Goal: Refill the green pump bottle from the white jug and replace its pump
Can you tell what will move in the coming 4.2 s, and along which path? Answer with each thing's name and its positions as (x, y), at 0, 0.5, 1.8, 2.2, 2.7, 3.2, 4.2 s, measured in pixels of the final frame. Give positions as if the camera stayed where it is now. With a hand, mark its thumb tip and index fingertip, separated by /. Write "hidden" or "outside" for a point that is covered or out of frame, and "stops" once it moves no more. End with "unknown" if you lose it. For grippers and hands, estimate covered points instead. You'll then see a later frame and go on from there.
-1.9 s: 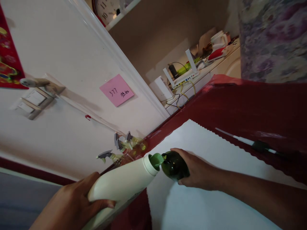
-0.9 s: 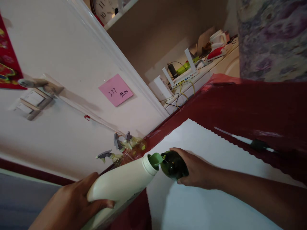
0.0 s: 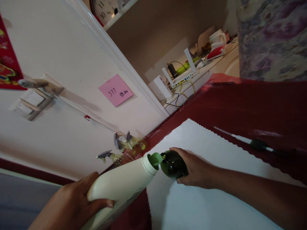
dark green round bottle: (173, 164) (173, 165) (173, 165) (173, 168) (173, 170) (171, 171) (158, 185)
white jug with green spout: (120, 184) (120, 184) (120, 196) (105, 202) (127, 187) (124, 194) (120, 198)
left hand: (107, 195)/(101, 190) (109, 194)/(102, 191) (116, 201)/(110, 194) (101, 202)/(97, 194) (121, 196)/(117, 190) (119, 201)/(117, 201) outside/(145, 204)
right hand: (180, 182)/(168, 152) (180, 182)/(168, 152) (180, 181)/(169, 151) (180, 181)/(171, 150) (180, 181)/(172, 151) (180, 184)/(172, 149) (239, 146)/(234, 137)

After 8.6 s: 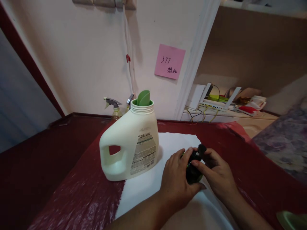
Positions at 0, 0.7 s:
left hand: (204, 189)/(192, 149) (201, 149)/(205, 143)
right hand: (192, 159)/(197, 154) (193, 160)/(193, 149)

